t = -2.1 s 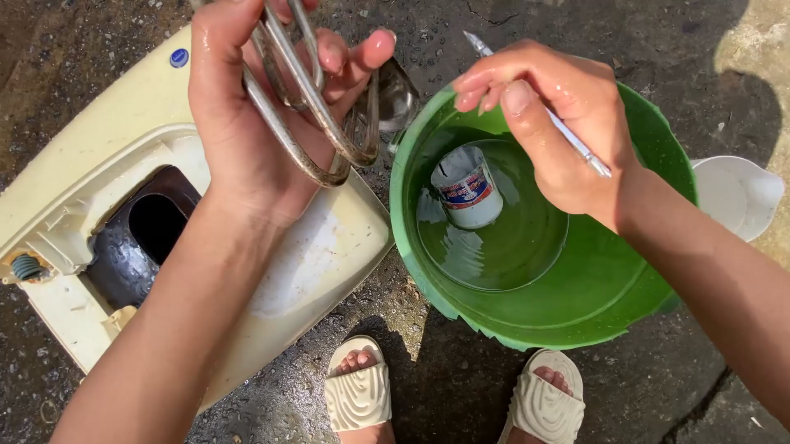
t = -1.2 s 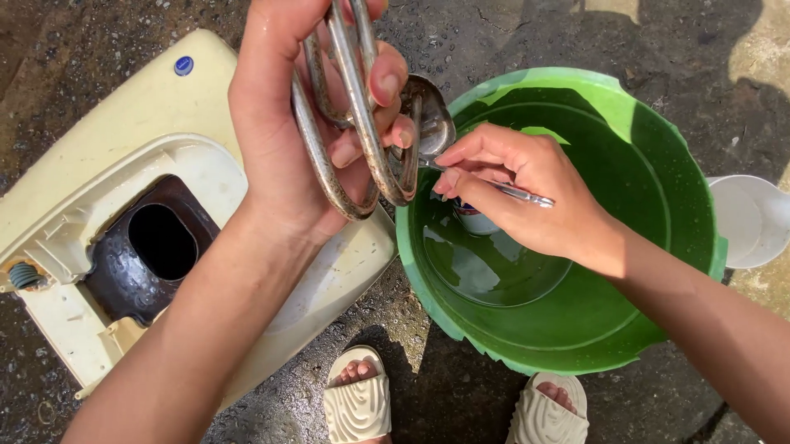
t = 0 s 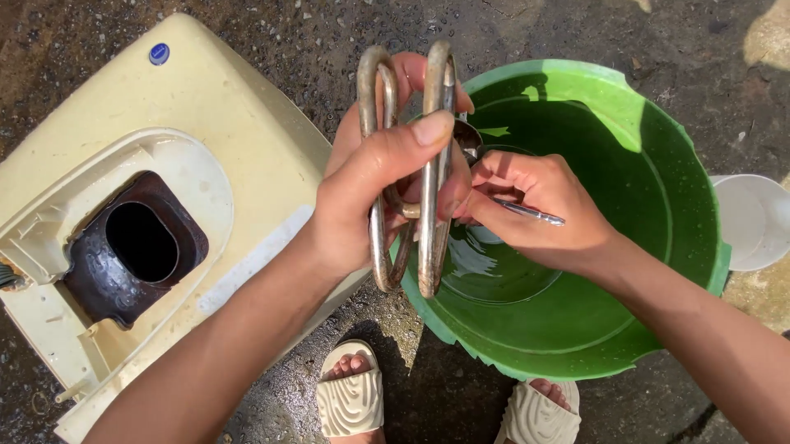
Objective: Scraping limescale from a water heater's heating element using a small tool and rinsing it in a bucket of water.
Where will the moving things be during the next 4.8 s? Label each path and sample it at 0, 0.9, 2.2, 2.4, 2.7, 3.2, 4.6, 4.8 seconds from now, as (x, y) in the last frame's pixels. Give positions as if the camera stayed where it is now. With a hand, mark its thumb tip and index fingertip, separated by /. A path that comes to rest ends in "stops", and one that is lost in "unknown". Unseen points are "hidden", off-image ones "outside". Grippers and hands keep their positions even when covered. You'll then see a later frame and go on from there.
looped metal heating element: (426, 166) (521, 181) (456, 150) (429, 105) (333, 131) (338, 148) (285, 197) (280, 198)
thin silver scraping tool: (512, 206) (654, 192) (567, 174) (547, 168) (492, 175) (518, 191) (485, 187) (479, 192)
left hand: (428, 131)/(462, 103) (546, 119)/(544, 120) (281, 36)/outside (435, 311)/(461, 73) (459, 137)/(472, 137) (437, 114)/(447, 125) (386, 166)/(442, 115) (381, 164)/(438, 116)
right hand: (461, 206)/(460, 203) (605, 173)/(593, 194) (525, 161)/(498, 174) (486, 152)/(461, 172) (448, 173)/(435, 179) (523, 166)/(478, 174) (454, 190)/(442, 182) (446, 195)/(437, 184)

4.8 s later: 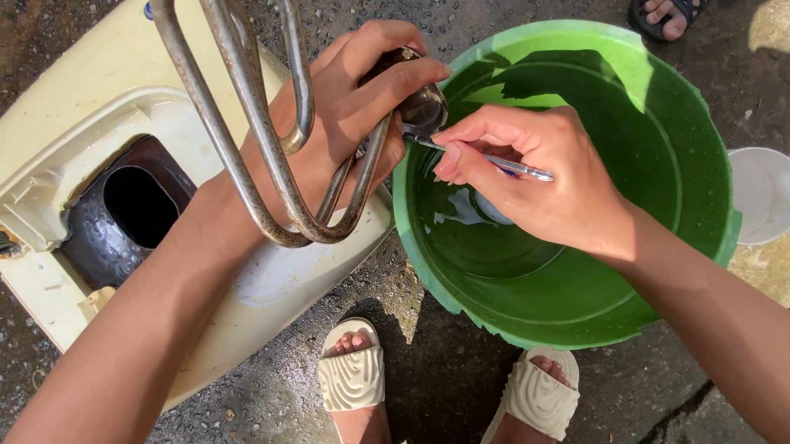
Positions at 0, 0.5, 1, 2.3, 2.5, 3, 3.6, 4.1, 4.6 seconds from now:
looped metal heating element: (274, 160) (266, 148) (257, 153) (251, 153) (250, 155) (232, 157) (211, 154) (211, 145) (266, 167)
thin silver scraping tool: (484, 158) (474, 161) (479, 164) (480, 163) (473, 157) (469, 160) (476, 158) (478, 164) (507, 172)
right hand: (449, 160)/(440, 149) (437, 161)/(428, 153) (440, 166)/(432, 152) (446, 167)/(436, 156) (439, 154)/(438, 154) (434, 156)/(434, 157) (448, 160)/(435, 154) (446, 162)/(436, 157) (475, 174)/(461, 164)

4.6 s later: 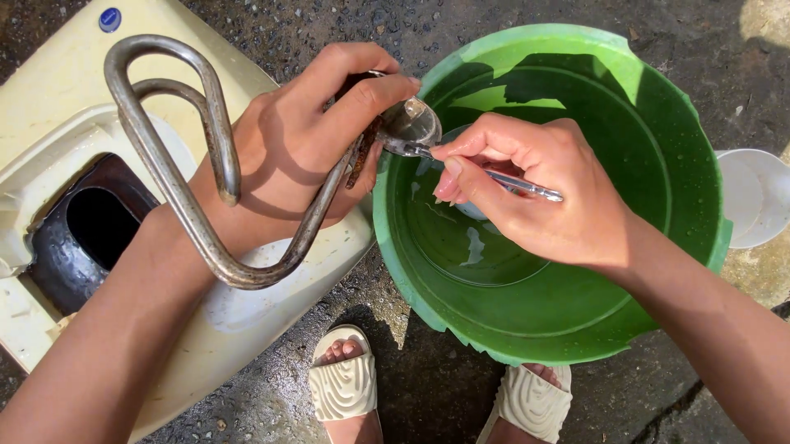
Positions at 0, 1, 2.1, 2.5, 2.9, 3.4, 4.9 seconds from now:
thin silver scraping tool: (486, 173) (466, 169) (458, 155) (472, 164) (458, 159) (462, 160) (464, 173)
left hand: (362, 142)/(405, 84) (356, 136)/(417, 80) (353, 128)/(415, 71) (356, 121)/(414, 70) (358, 119)/(414, 65) (356, 121)/(414, 62) (363, 129)/(414, 73)
right hand: (453, 176)/(439, 166) (428, 167)/(425, 166) (422, 154)/(420, 157) (435, 163)/(425, 159) (420, 156)/(413, 153) (425, 158)/(417, 151) (427, 165)/(419, 162)

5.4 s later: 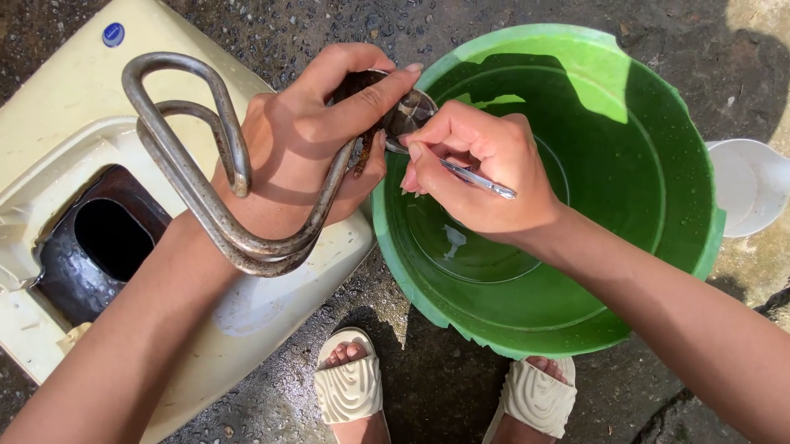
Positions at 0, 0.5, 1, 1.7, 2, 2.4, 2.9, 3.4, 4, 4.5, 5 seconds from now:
looped metal heating element: (238, 175) (233, 178) (237, 173) (237, 176) (235, 177) (229, 178) (228, 179) (233, 178) (234, 173) (271, 177) (284, 165)
thin silver scraping tool: (454, 169) (473, 174) (470, 173) (462, 178) (465, 181) (452, 177) (443, 176) (454, 182) (499, 195) (526, 202) (489, 171)
left hand: (365, 134)/(410, 78) (363, 132)/(409, 75) (366, 134)/(415, 78) (361, 135)/(413, 79) (362, 134)/(414, 77) (360, 138)/(409, 82) (361, 137)/(408, 84) (362, 139)/(414, 83) (367, 139)/(414, 83) (387, 148)/(394, 61) (367, 126)/(394, 89)
right hand: (414, 158)/(418, 162) (436, 165)/(437, 171) (428, 165)/(428, 172) (426, 167)/(423, 168) (425, 173)/(424, 175) (412, 168)/(413, 174) (406, 167)/(403, 172) (415, 175)/(413, 174) (454, 190)/(454, 200) (490, 201)/(470, 187) (444, 160)/(442, 168)

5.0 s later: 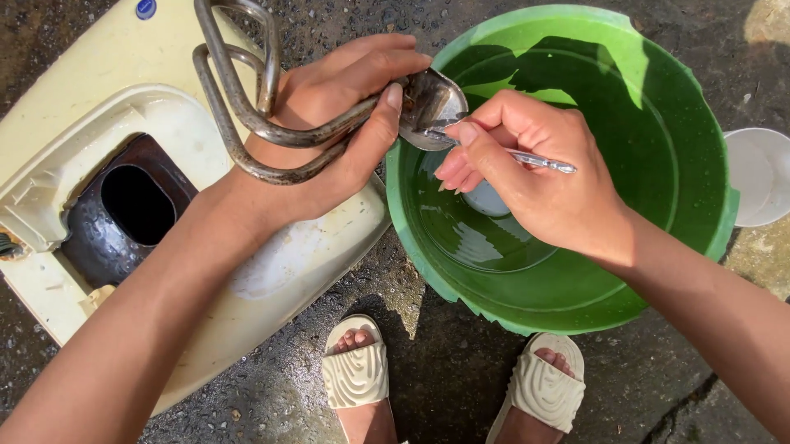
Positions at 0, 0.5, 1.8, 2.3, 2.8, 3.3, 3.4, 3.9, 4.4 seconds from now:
looped metal heating element: (309, 133) (291, 146) (298, 149) (296, 140) (294, 140) stops
thin silver scraping tool: (504, 152) (484, 170) (469, 175) (461, 171) (457, 166) (452, 164) (458, 172) (455, 172) (450, 158)
right hand: (460, 139)/(458, 149) (444, 159)/(452, 172) (436, 163)/(434, 168) (429, 156)/(423, 157) (424, 149)/(418, 150) (418, 149)/(417, 152) (425, 160)/(421, 156) (417, 157)/(417, 158) (413, 145)/(411, 150)

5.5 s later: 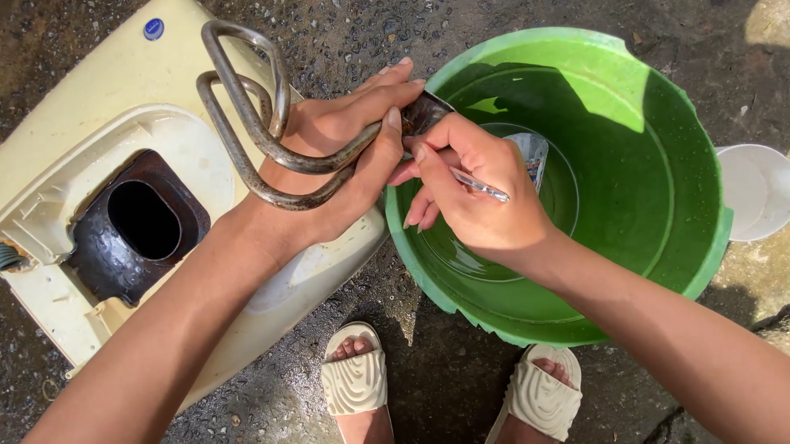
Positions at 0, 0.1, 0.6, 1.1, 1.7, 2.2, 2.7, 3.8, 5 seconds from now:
looped metal heating element: (299, 158) (301, 153) (302, 159) (302, 152) (308, 155) (340, 115) (488, 163) (348, 170) (287, 150)
thin silver scraping tool: (456, 174) (461, 181) (477, 184) (474, 185) (485, 173) (557, 198) (676, 191) (634, 192) (491, 123)
left hand: (391, 127)/(412, 94) (391, 125)/(412, 93) (393, 127)/(415, 91) (395, 123)/(415, 93) (400, 122)/(417, 89) (423, 109)/(434, 98) (452, 187)/(455, 177) (517, 140)/(553, 100) (408, 103)/(402, 16)
right hand: (421, 163)/(416, 163) (426, 167)/(419, 165) (440, 171)/(435, 169) (439, 179)/(430, 168) (441, 164)/(434, 167) (519, 188)/(503, 188) (637, 171)/(623, 166) (598, 188)/(595, 145) (442, 103)/(424, 111)

